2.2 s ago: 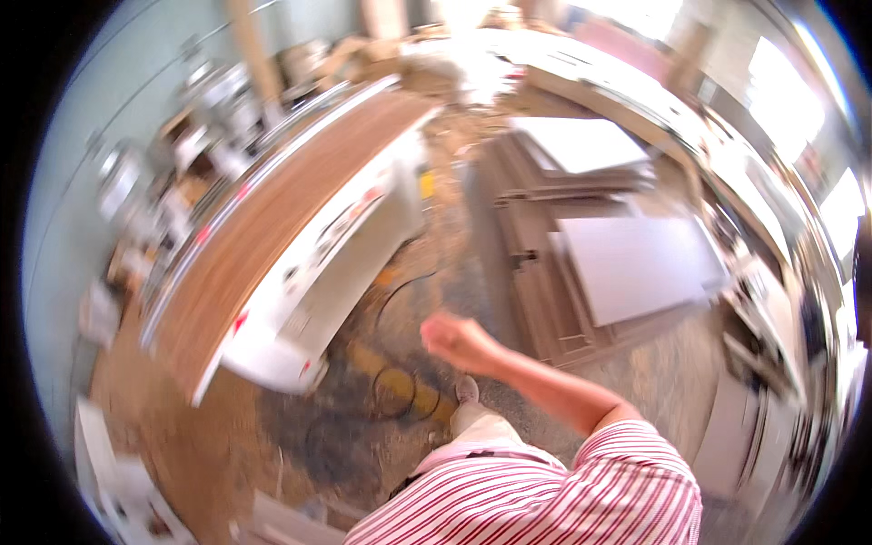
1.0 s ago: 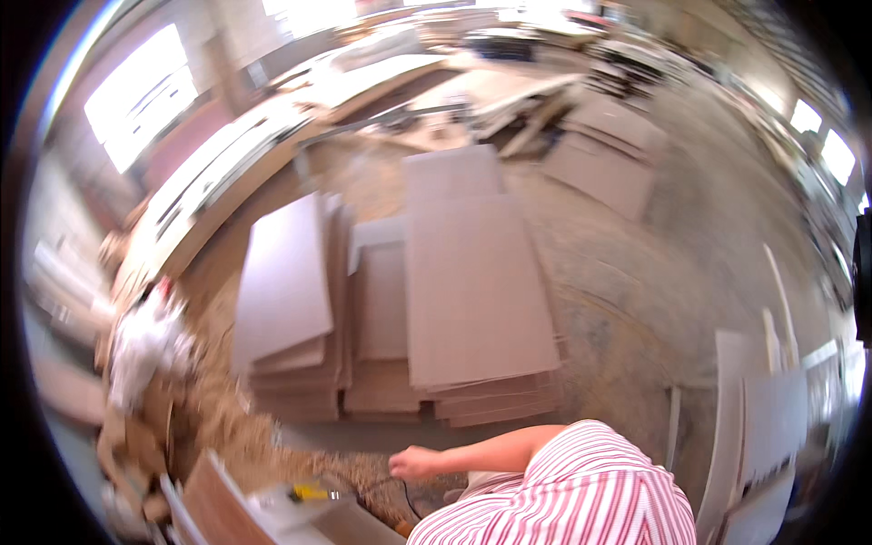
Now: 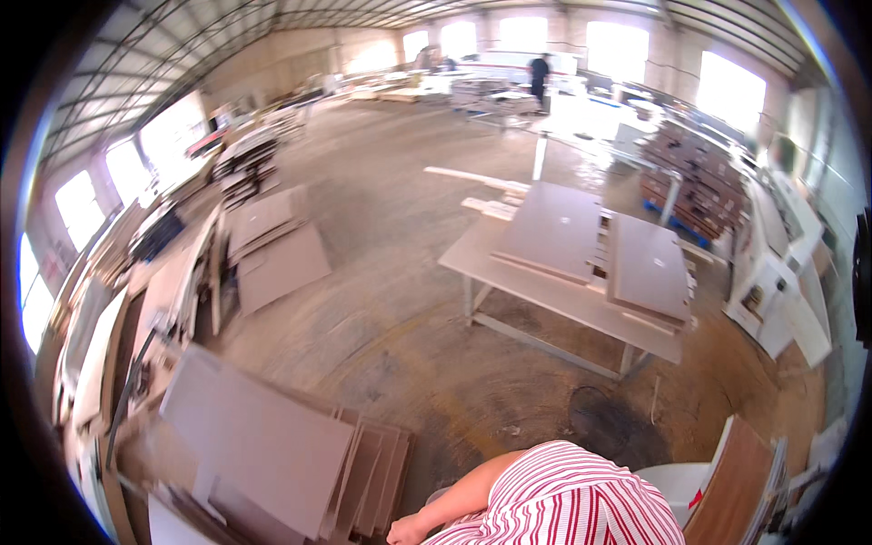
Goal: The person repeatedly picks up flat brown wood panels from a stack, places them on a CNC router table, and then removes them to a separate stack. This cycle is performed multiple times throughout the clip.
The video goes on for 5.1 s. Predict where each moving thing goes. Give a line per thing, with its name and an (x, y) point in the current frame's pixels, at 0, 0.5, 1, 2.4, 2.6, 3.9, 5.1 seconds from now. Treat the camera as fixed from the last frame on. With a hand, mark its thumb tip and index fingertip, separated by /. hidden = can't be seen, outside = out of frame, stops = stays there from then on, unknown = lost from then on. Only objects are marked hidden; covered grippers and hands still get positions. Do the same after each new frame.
brown wood panel with label: (172, 527) (172, 527) outside outside outside outside outside
left hand: (402, 521)/(407, 517) outside outside outside outside outside outside
right hand: outside/(394, 544) outside outside outside outside outside outside

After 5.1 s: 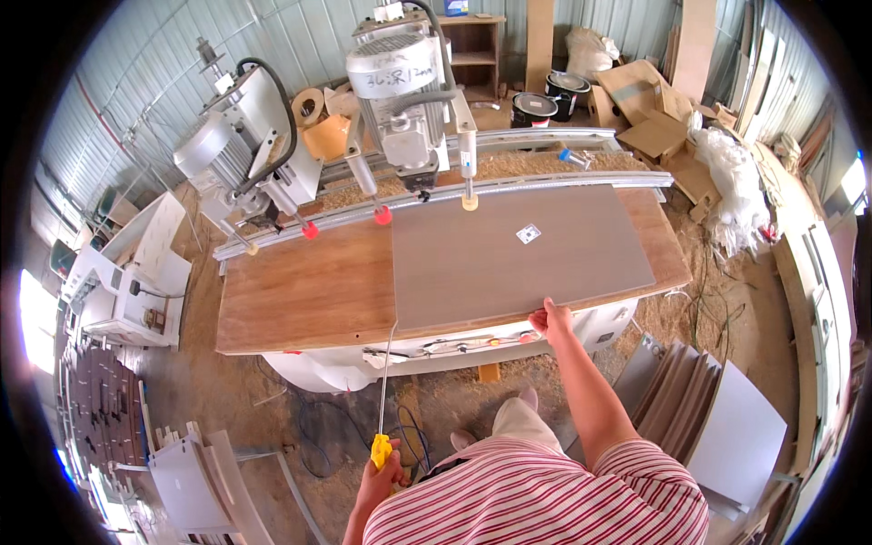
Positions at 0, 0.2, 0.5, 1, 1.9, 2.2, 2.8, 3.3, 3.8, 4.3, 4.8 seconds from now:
brown wood panel with label: (515, 256) (517, 256) (520, 256) (518, 257) (509, 262) (507, 266) (425, 273) (375, 278) (368, 276) stops
yellow air blow gun: (381, 450) (373, 446) (378, 435) (385, 432) (350, 432) (342, 432) (407, 420) (354, 447) stops
left hand: (395, 454)/(397, 445) (387, 451)/(388, 441) (392, 442)/(389, 429) (401, 438)/(396, 425) (361, 427)/(370, 422) (359, 425)/(364, 421) (420, 424)/(426, 419) (365, 449)/(376, 447) stops
right hand: (547, 295)/(539, 308) (547, 296)/(539, 310) (547, 295)/(541, 311) (545, 297)/(539, 312) (617, 306)/(633, 265) (619, 303)/(629, 263) (515, 322)/(527, 283) (446, 330)/(458, 294) (435, 332)/(448, 294) (435, 333)/(448, 294) (445, 331)/(455, 297)

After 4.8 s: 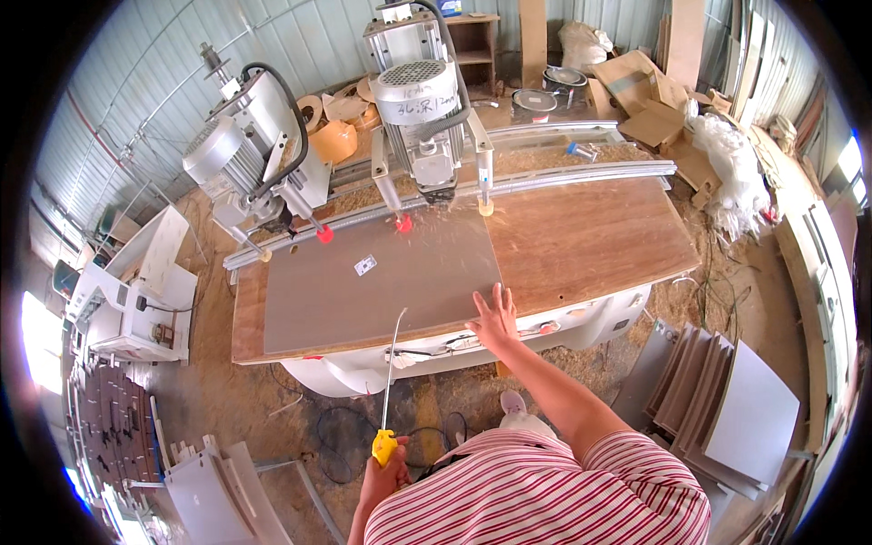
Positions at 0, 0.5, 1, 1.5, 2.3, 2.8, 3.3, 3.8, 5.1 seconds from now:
brown wood panel with label: (381, 278) (393, 274) (396, 262) (323, 347) (263, 488) outside outside outside hidden
yellow air blow gun: (384, 444) (382, 455) (353, 437) (416, 391) (350, 511) outside outside outside (376, 519)
left hand: (400, 447)/(406, 443) (394, 452)/(403, 451) (368, 430)/(372, 432) (424, 376)/(424, 379) (357, 504)/(361, 499) outside outside outside (384, 530)/(389, 520)
right hand: (470, 325)/(478, 291) (511, 312)/(514, 293) (510, 298)/(509, 297) (472, 371)/(474, 375) (367, 358)/(373, 369) (256, 465)/(269, 459) outside outside (521, 498)/(519, 505)

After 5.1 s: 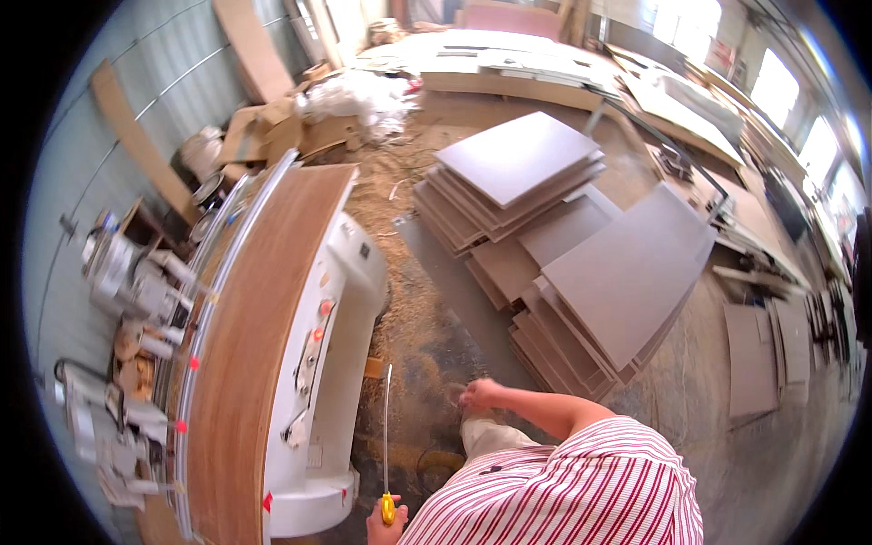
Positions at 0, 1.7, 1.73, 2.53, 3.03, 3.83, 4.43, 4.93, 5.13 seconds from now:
brown wood panel with label: (620, 282) (624, 276) (624, 272) (647, 216) (571, 207) (366, 226) (291, 403) (289, 390) (284, 365)
yellow air blow gun: (388, 508) (462, 267) (466, 264) (547, 226) (489, 188) (336, 360) (406, 509) (391, 438) (375, 395)
left hand: (403, 508)/(397, 500) (460, 293)/(464, 294) (463, 291)/(467, 291) (557, 241)/(556, 239) (496, 210)/(503, 198) (368, 349)/(348, 345) (414, 487)/(398, 493) (395, 427)/(391, 435) (379, 388)/(372, 396)
right hand: (460, 398)/(471, 403) (607, 351)/(612, 379) (608, 350)/(610, 376) (616, 299)/(623, 316) (551, 306)/(537, 313) (424, 224)/(427, 234) (342, 322)/(337, 354) (364, 356)/(366, 367) (342, 320)/(352, 324)

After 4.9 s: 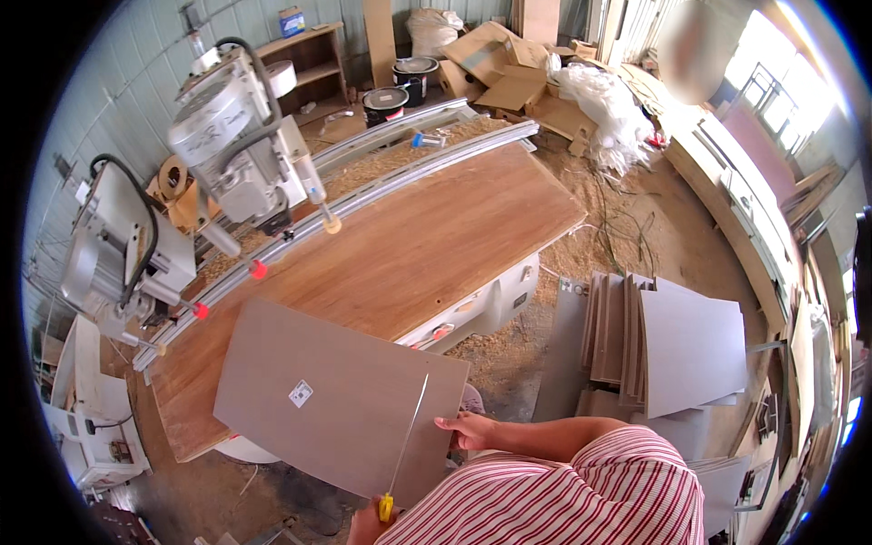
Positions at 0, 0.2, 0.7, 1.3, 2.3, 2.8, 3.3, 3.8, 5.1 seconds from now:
brown wood panel with label: (338, 402) (353, 376) (392, 276) (391, 262) (388, 266) (387, 268) (387, 264) (381, 270) (264, 341)
yellow air blow gun: (386, 508) (411, 472) (393, 482) (382, 489) (342, 480) (349, 492) (360, 490) (338, 484) (314, 514)
left hand: (398, 508)/(387, 502) (420, 474)/(407, 465) (408, 477)/(397, 476) (395, 488)/(387, 486) (359, 478)/(354, 469) (374, 492)/(371, 484) (366, 488)/(362, 480) (355, 473)/(353, 469) (333, 514)/(329, 504)
right hand: (437, 418)/(428, 420) (453, 362)/(457, 365) (408, 351)/(395, 310) (401, 338)/(385, 296) unknown

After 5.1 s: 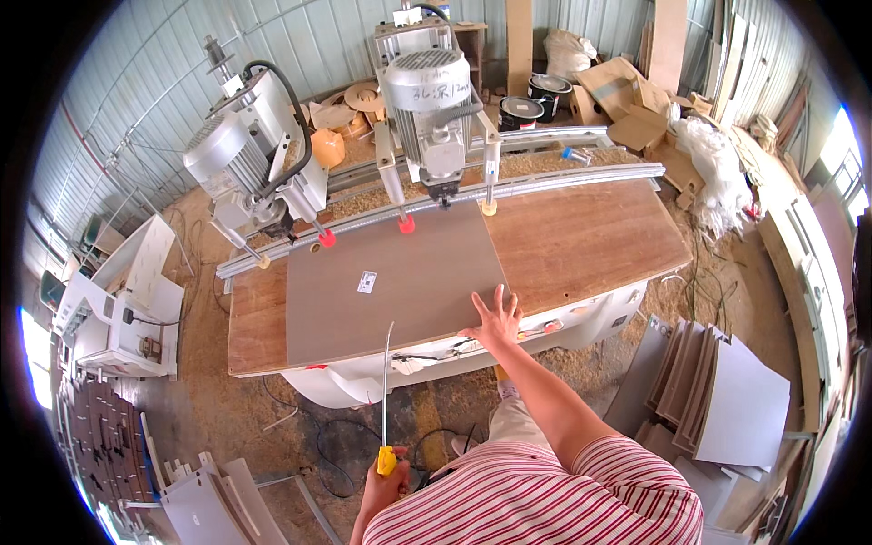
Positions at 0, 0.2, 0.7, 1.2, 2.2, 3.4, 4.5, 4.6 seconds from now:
brown wood panel with label: (391, 283) (392, 284) (396, 282) (401, 282) (373, 310) (257, 497) (210, 525) (212, 527)
yellow air blow gun: (386, 461) (391, 461) (400, 459) (410, 472) (436, 377) outside outside outside
left hand: (408, 465)/(405, 454) (413, 463)/(409, 453) (421, 459)/(417, 461) (423, 472)/(419, 465) (443, 364)/(440, 366) outside outside outside
right hand: (463, 335)/(476, 295) (462, 335)/(475, 295) (480, 335)/(490, 298) (528, 320)/(530, 302) (490, 358)/(489, 364) (267, 427)/(280, 429) (249, 507)/(226, 510) (252, 509)/(228, 512)

